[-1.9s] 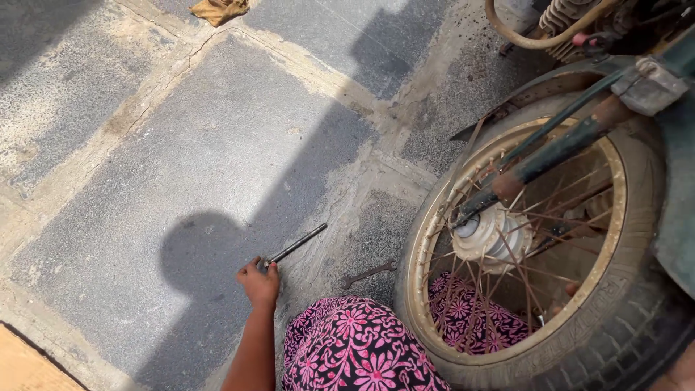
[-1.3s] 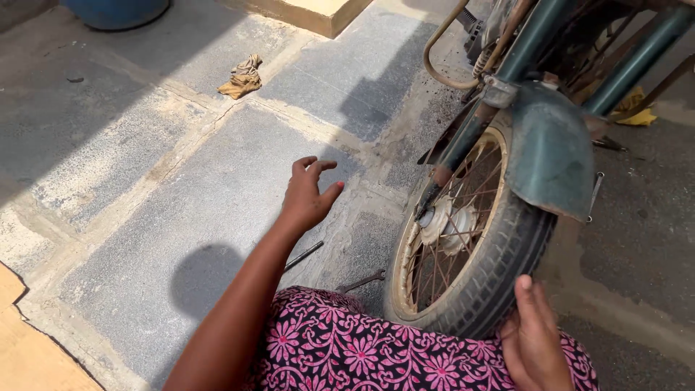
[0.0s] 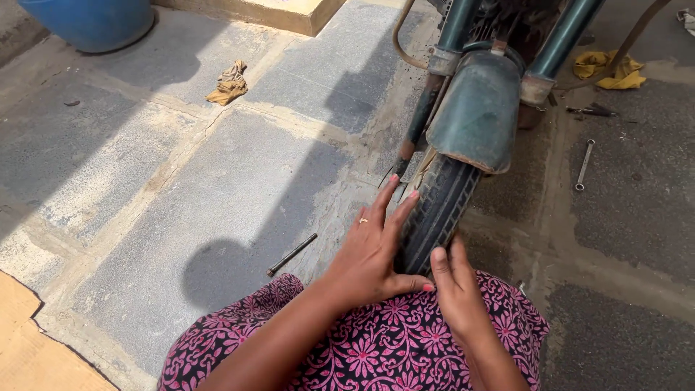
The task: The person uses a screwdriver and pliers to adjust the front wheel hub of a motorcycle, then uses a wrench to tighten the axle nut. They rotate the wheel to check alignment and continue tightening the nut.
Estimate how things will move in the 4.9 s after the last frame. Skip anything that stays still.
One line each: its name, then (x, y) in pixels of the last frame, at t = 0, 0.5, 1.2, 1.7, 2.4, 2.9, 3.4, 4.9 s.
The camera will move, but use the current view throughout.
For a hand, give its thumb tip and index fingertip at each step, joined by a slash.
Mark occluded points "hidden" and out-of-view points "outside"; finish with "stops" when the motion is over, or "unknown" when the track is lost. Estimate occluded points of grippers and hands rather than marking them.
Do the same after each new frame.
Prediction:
spoked motorcycle wheel with tire: (437, 206) (444, 201) (433, 199) (447, 203) (446, 198) (442, 202) (437, 198) (408, 199)
left hand: (436, 286)/(413, 189) (435, 278)/(427, 185) (427, 271)/(424, 183) (444, 276)/(437, 189) (441, 274)/(433, 186) (417, 242)/(381, 185) (402, 240)/(414, 257) (400, 232)/(420, 264)
right hand: (438, 248)/(443, 222) (501, 166)/(521, 154) (473, 171)/(490, 163) (479, 169)/(498, 159) (474, 168)/(495, 168) (503, 200)/(505, 188) (516, 237)/(479, 218) (476, 209)/(470, 212)

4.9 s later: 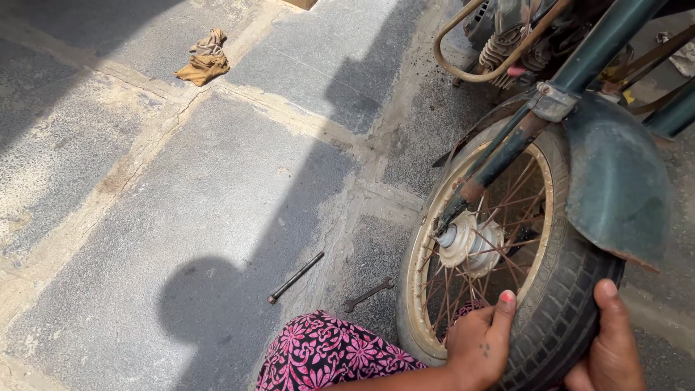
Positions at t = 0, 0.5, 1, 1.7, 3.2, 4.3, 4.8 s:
spoked motorcycle wheel with tire: (500, 248) (499, 248) (501, 247) (511, 249) (487, 226) (489, 229) (493, 233)
left hand: (510, 297)/(513, 322) (513, 298)/(513, 330) (515, 298)/(516, 330) (435, 267)/(427, 265) (436, 247)/(449, 262) (442, 252)/(456, 267) (445, 255)/(456, 271)
right hand: (607, 281)/(571, 269) (610, 283)/(572, 269) (616, 281)/(576, 267) (612, 321)/(556, 293) unknown

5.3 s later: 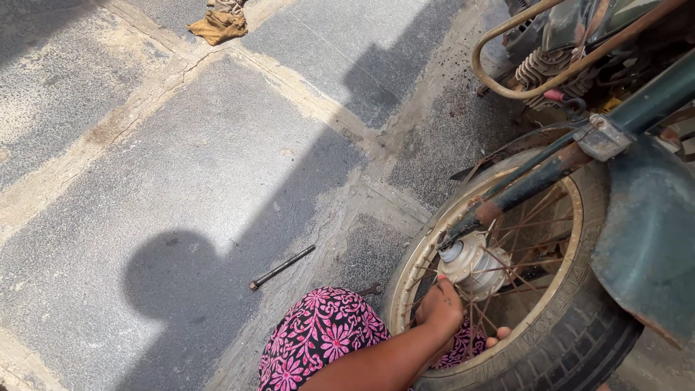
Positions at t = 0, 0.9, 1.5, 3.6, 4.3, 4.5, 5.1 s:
spoked motorcycle wheel with tire: (500, 269) (501, 268) (499, 271) hidden (500, 288) (500, 289) (520, 317)
teal motorcycle front fork with fender: (646, 190) (647, 188) (666, 193) (666, 184) (663, 188) (661, 188) (673, 190)
left hand: (442, 277)/(448, 296) (498, 231)/(480, 183) (481, 237)/(481, 183) (482, 234)/(484, 176) (485, 234)/(479, 178) (484, 232)/(478, 177) (483, 232)/(474, 182)

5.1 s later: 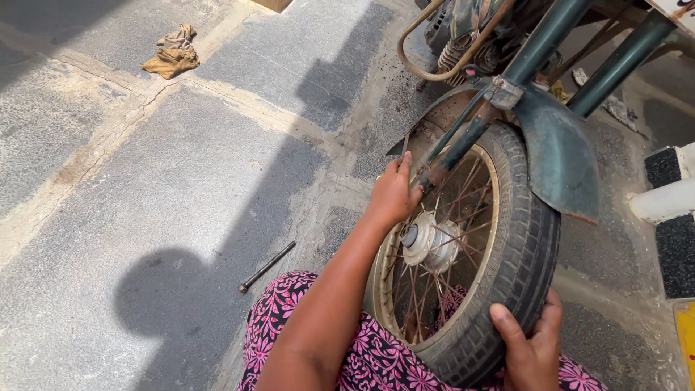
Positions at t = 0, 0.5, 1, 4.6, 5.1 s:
spoked motorcycle wheel with tire: (456, 248) (493, 256) (510, 258) (447, 235) (448, 233)
teal motorcycle front fork with fender: (546, 130) (528, 112) stops
left hand: (420, 191)/(405, 152) (450, 233)/(433, 197) (504, 266)/(472, 235) (340, 204)/(333, 166) (344, 199)/(336, 167)
right hand: (499, 308)/(532, 282) (516, 281)/(546, 258) (507, 276)/(530, 251) unknown

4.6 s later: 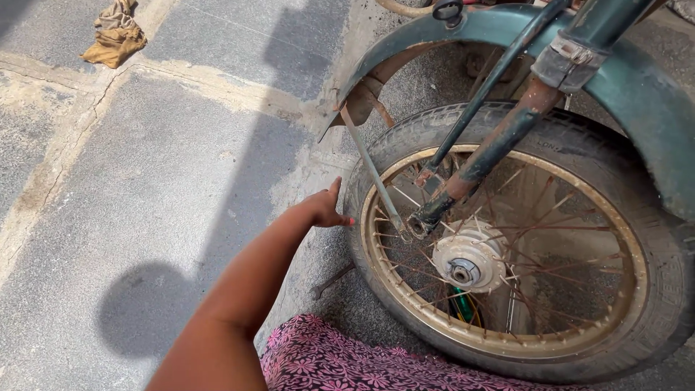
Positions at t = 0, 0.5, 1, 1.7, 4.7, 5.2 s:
spoked motorcycle wheel with tire: (494, 250) (496, 247) (498, 242) (500, 246) (489, 273) (490, 283)
left hand: (352, 225)/(336, 174) (355, 218)/(340, 174) (351, 227)/(344, 171) (367, 225)/(360, 183) (373, 230)/(358, 199) (373, 236)/(350, 204)

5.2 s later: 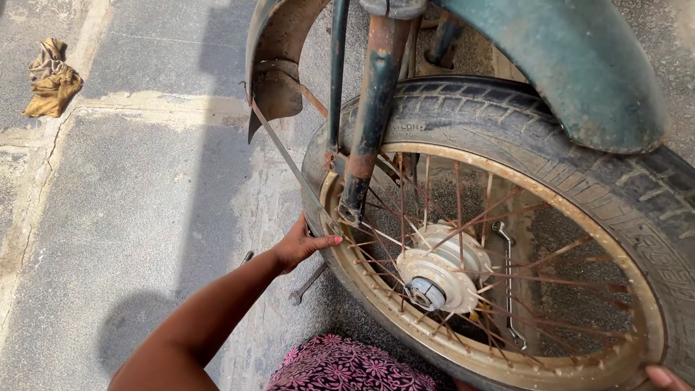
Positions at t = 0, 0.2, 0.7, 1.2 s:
spoked motorcycle wheel with tire: (478, 261) (461, 255) (427, 246) (424, 247)
left hand: (337, 239)/(317, 206) (329, 235)/(311, 204) (299, 226)/(278, 190) (296, 226)/(277, 190)

